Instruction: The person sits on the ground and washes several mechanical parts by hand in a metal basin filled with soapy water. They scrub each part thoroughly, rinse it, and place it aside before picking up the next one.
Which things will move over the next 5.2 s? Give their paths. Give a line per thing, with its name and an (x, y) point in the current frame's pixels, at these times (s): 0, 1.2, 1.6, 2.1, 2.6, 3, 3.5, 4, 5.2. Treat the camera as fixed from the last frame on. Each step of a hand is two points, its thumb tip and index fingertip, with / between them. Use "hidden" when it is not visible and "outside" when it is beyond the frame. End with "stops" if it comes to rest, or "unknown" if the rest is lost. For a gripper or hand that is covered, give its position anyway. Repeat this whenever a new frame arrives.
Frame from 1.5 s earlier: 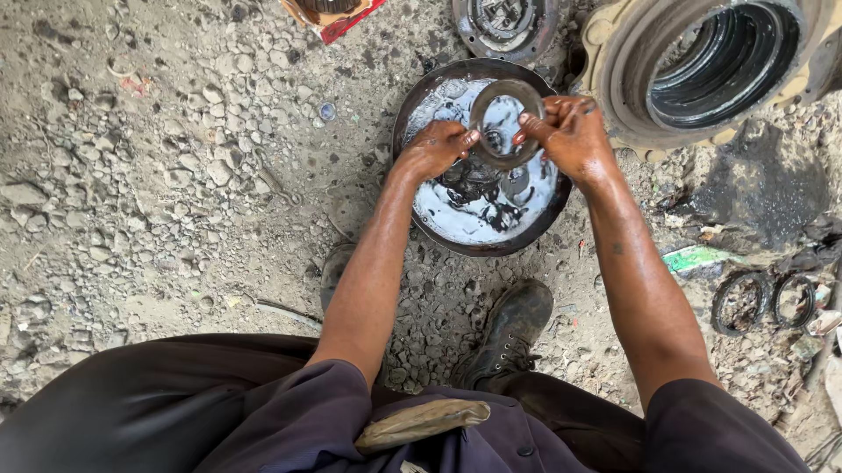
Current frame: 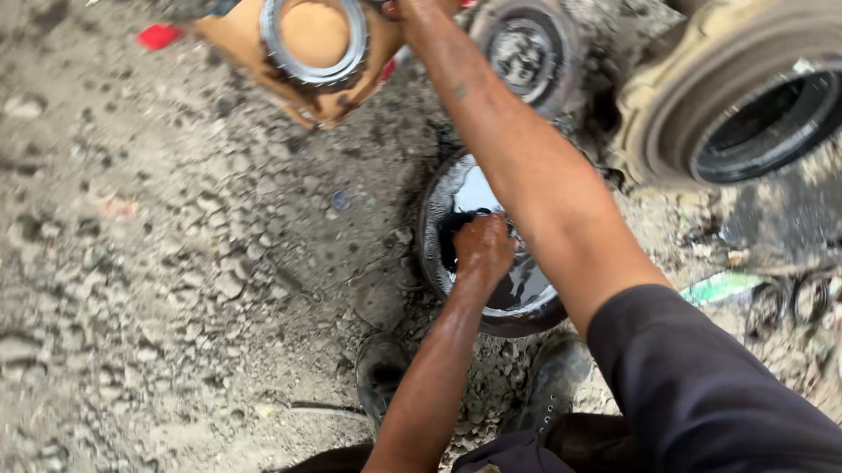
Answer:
flat metal washer: (382, 7) outside outside hidden hidden hidden hidden hidden hidden
dark metal ring nut: (522, 50) (513, 42) (567, 48) (562, 239) (566, 237) (543, 233) (542, 223) (557, 217) (479, 218)
dark wet rag: (497, 229) (527, 247) (513, 225) (515, 227) (564, 244) (527, 196) (526, 233) (574, 239) (508, 275)
left hand: (517, 241)/(502, 231) (521, 258)/(503, 221) (519, 257)/(522, 214) (494, 250)/(509, 232) (557, 257)/(565, 233) (534, 191)/(516, 173) (536, 224)/(521, 213) (579, 257)/(571, 245) (459, 205)/(492, 183)
right hand: outside/(402, 2) (515, 92)/(538, 47) (601, 45)/(596, 53) (590, 241)/(580, 243) (570, 240)/(561, 246) (562, 241)/(551, 246) (576, 227)/(563, 225) (582, 225)/(570, 226) (513, 289)/(489, 254)

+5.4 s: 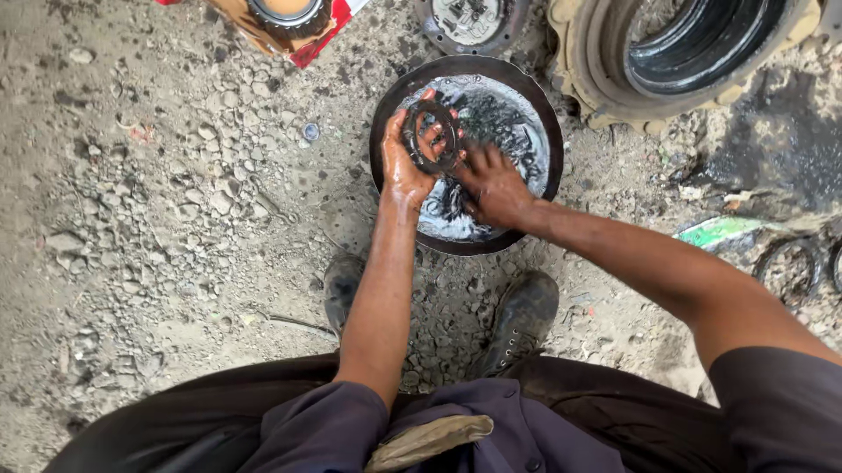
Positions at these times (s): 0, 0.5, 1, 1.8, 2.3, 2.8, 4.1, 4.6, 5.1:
dark metal ring nut: (432, 135) (438, 139) (457, 155) (454, 149) (465, 155) (467, 160) (446, 150) (467, 147) (448, 155)
dark wet rag: (476, 164) (469, 125) (476, 162) (486, 153) (477, 163) (479, 163) (477, 146) (501, 122) (512, 133)
left hand: (401, 111)/(432, 94) (414, 111)/(437, 102) (435, 124)/(464, 117) (434, 113)/(452, 98) (458, 124)/(476, 118) (467, 128)/(478, 123) (424, 115)/(441, 122) (433, 127)/(442, 132) (406, 133)/(451, 116)
right hand: (475, 203)/(462, 168) (461, 123)/(467, 111) (494, 167)/(478, 147) (488, 172)/(497, 149) (479, 183)/(469, 166) (483, 179)/(472, 154) (477, 147)/(480, 123) (487, 120)/(486, 122) (499, 130)/(503, 122)

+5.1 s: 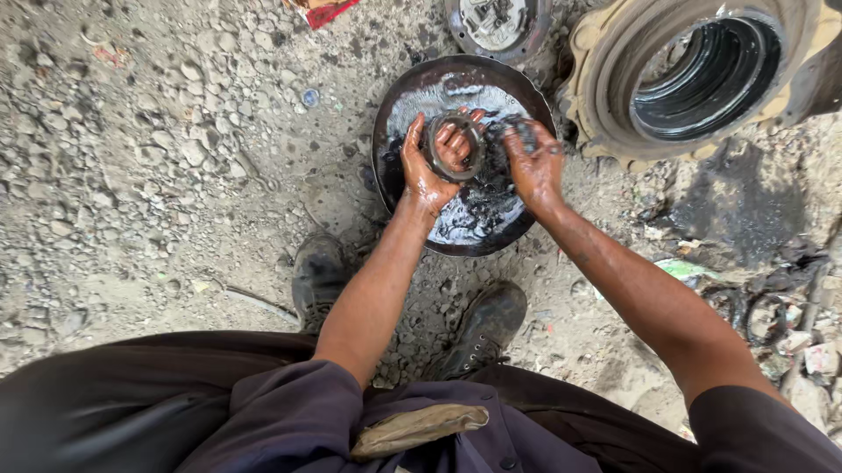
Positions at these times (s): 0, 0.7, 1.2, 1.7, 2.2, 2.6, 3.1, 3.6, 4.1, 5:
dark metal ring nut: (454, 146) (449, 136) (449, 135) (461, 142) (472, 138) (477, 147) (475, 152) (462, 140) (438, 133) (472, 156)
dark wet rag: (521, 137) (496, 156) (468, 119) (481, 134) (496, 113) (503, 133) (489, 166) (500, 172) (476, 164) (478, 117)
left hand: (417, 115)/(465, 108) (429, 101)/(452, 103) (440, 107)/(465, 112) (455, 105)/(475, 117) (448, 97)/(469, 97) (469, 113)/(482, 103) (476, 114)/(492, 120) (471, 115)/(465, 119) (426, 90)/(450, 102) (462, 115)/(479, 130)
right hand: (510, 131)/(513, 124) (493, 177)/(489, 149) (463, 140)/(454, 120) (471, 169)/(466, 137) (493, 104)/(500, 97) (490, 134)/(490, 140) (486, 170)/(471, 158) (504, 176)/(504, 163) (469, 204)/(455, 158) (458, 136)/(484, 87)

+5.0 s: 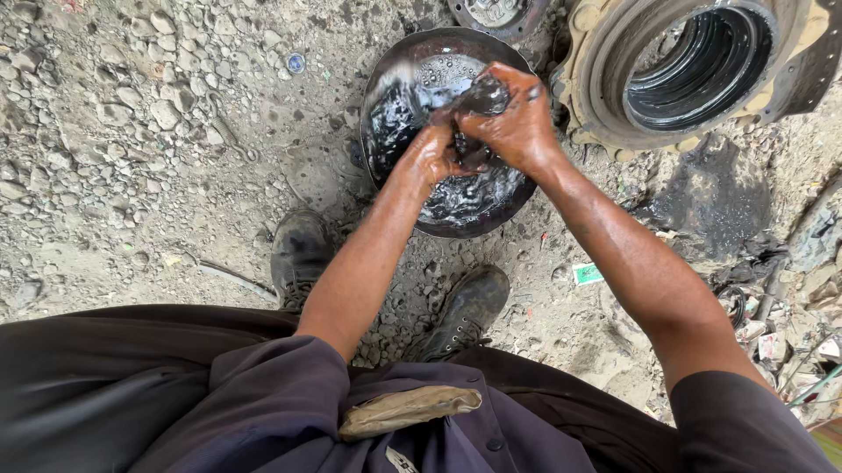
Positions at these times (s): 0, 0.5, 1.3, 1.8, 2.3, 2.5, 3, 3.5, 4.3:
dark metal ring nut: (468, 142) (469, 131) (495, 114) (495, 111) (496, 110) (500, 107) (494, 106) (479, 97) outside
dark wet rag: (487, 97) (517, 113) (464, 175) stops
left hand: (462, 100)/(477, 117) (482, 105)/(464, 98) (514, 154)/(493, 65) (443, 89)/(452, 77) (457, 98)/(453, 95) (458, 108)/(456, 100) (503, 156)/(504, 59) (481, 142)/(492, 56) outside
right hand: (461, 117)/(490, 69) (494, 128)/(501, 118) (502, 120)/(510, 131) (515, 120)/(522, 134) (518, 118)/(526, 124) (520, 114)/(529, 111) (504, 118)/(512, 129) (517, 139)/(515, 118) (494, 155)/(487, 130)

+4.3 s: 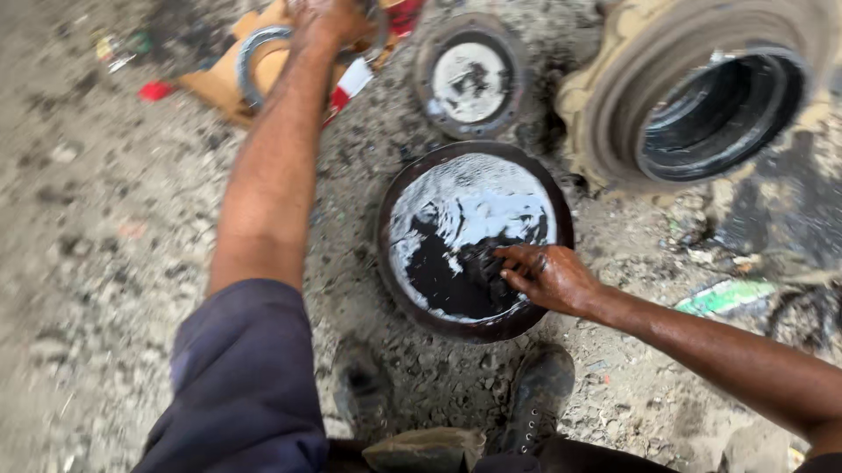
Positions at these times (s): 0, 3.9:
left hand: (367, 37)/(351, 14) (416, 164)/(409, 169)
right hand: (508, 274)/(494, 250) (607, 85)/(646, 34)

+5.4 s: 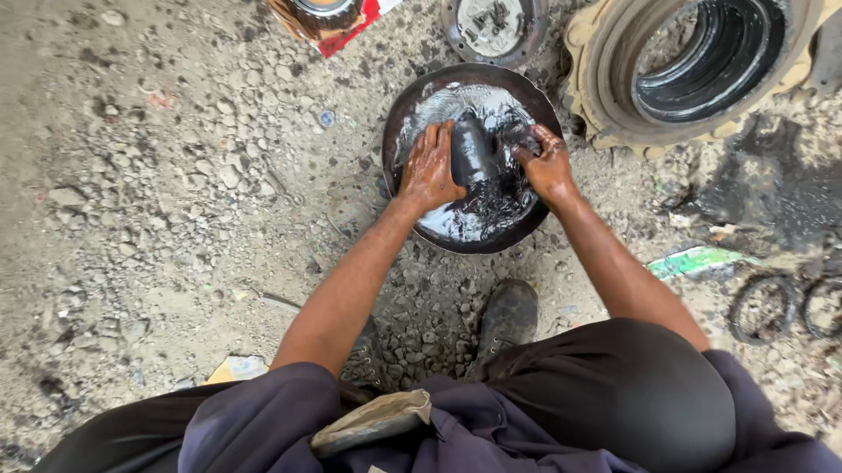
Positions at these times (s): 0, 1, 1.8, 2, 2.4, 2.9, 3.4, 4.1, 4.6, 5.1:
dark wet rag: (521, 142) (493, 172) (471, 150) (473, 157) (515, 147) (507, 166) (471, 139) (495, 154) (512, 139) (511, 161)
dark metal cylindrical sleeve: (471, 152) (463, 164) (452, 157) (465, 150) (469, 164) (464, 160) (448, 151) (461, 161) stops
left hand: (462, 194)/(445, 117) (454, 191)/(441, 127) (460, 185)/(437, 129) (461, 184)/(438, 126) (457, 209)/(430, 128) (458, 198)/(439, 122) (455, 189)/(436, 123) (456, 196)/(446, 125) (465, 210)/(430, 121) (463, 204)/(439, 125)
right hand: (512, 150)/(519, 129) (481, 190)/(487, 164) (466, 158)/(465, 139) (471, 187)/(463, 162) (508, 157)/(524, 127) (519, 174)/(490, 151) (450, 177)/(446, 149) (477, 186)/(482, 156) (495, 152)/(493, 136) (517, 183)/(511, 149)

